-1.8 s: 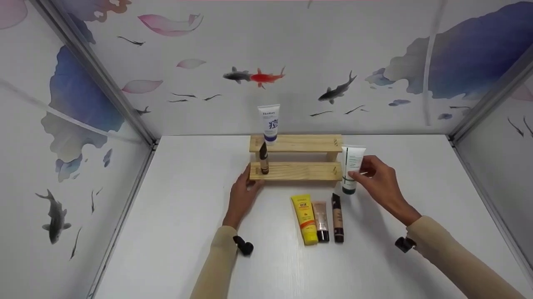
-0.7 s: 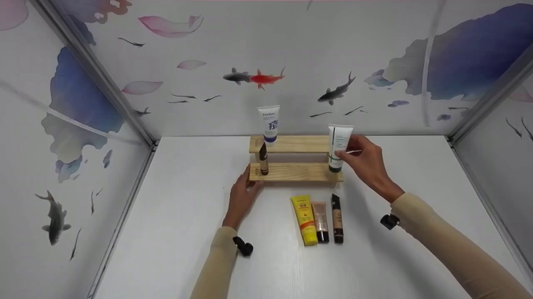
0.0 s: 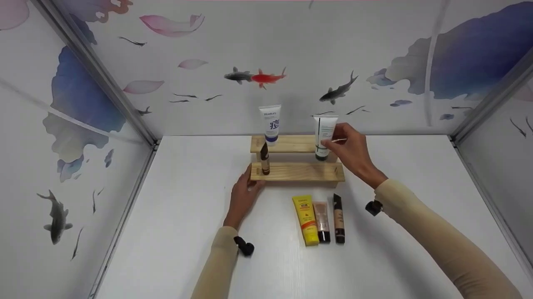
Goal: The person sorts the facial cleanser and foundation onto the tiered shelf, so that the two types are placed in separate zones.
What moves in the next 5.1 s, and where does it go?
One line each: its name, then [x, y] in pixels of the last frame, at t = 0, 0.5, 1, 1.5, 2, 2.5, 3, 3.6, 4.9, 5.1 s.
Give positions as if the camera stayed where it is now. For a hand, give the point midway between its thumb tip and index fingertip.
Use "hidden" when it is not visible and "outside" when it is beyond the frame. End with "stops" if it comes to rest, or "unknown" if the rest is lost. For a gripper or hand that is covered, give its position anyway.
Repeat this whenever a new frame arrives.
white cleanser tube with dark green cap: [324, 137] [318, 133] [309, 128] [300, 124] stops
right hand: [328, 137] [322, 133] [313, 129] [305, 125] [303, 124] [302, 125] [304, 125] [319, 136] [329, 172] [331, 178]

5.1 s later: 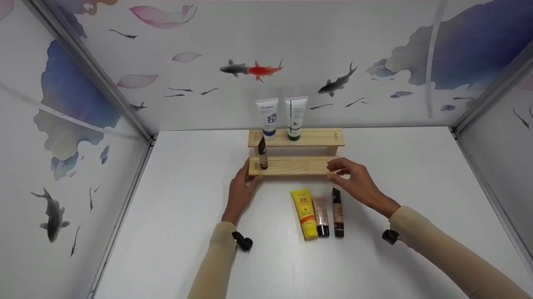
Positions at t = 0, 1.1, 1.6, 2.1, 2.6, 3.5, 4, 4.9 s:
slim black and brown foundation tube: [337, 213] [337, 213] [337, 213] [337, 213] [335, 212] [343, 208] [345, 195] [338, 169]
right hand: [330, 172] [340, 197] [341, 202] [339, 203] [337, 205] [346, 203] [350, 191] [343, 167]

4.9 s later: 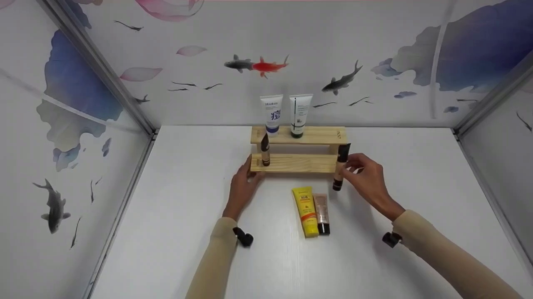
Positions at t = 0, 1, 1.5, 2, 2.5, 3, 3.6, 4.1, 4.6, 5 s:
slim black and brown foundation tube: [341, 168] [318, 154] [309, 151] [299, 151] [292, 149] stops
right hand: [345, 166] [322, 154] [312, 151] [302, 150] [295, 148] [294, 149] [293, 149] [298, 153] [308, 162] [317, 171]

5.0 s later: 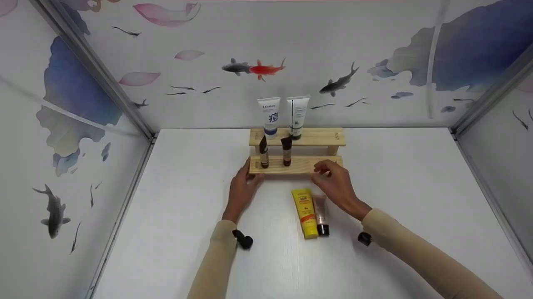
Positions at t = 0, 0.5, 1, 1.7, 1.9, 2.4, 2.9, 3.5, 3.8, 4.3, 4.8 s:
beige foundation tube with black cap: [321, 215] [321, 215] [321, 215] [321, 215] [321, 215] [321, 215] [325, 213] [325, 212] [327, 211] [331, 211] [331, 210]
right hand: [316, 173] [322, 184] [330, 194] [327, 204] [326, 204] [325, 204] [328, 202] [328, 203] [329, 204] stops

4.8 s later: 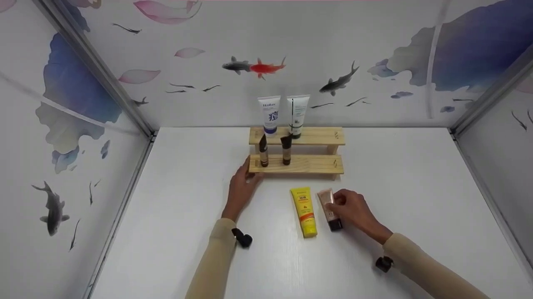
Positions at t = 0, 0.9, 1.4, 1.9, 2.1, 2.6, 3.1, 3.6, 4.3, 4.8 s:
beige foundation tube with black cap: [331, 209] [325, 171] [319, 161] [314, 152] stops
right hand: [332, 202] [330, 168] [324, 158] [321, 152] [320, 151] [320, 151] [319, 151] [320, 152] [322, 156] [324, 170]

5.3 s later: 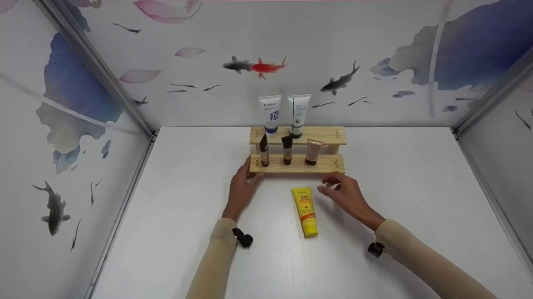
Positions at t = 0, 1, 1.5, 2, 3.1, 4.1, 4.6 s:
yellow tube with orange stripe: [305, 212] [305, 212] [306, 211] [305, 212] [310, 210] [332, 201] [341, 188]
right hand: [323, 183] [315, 200] [310, 202] [309, 203] [313, 205] [335, 196] [343, 184]

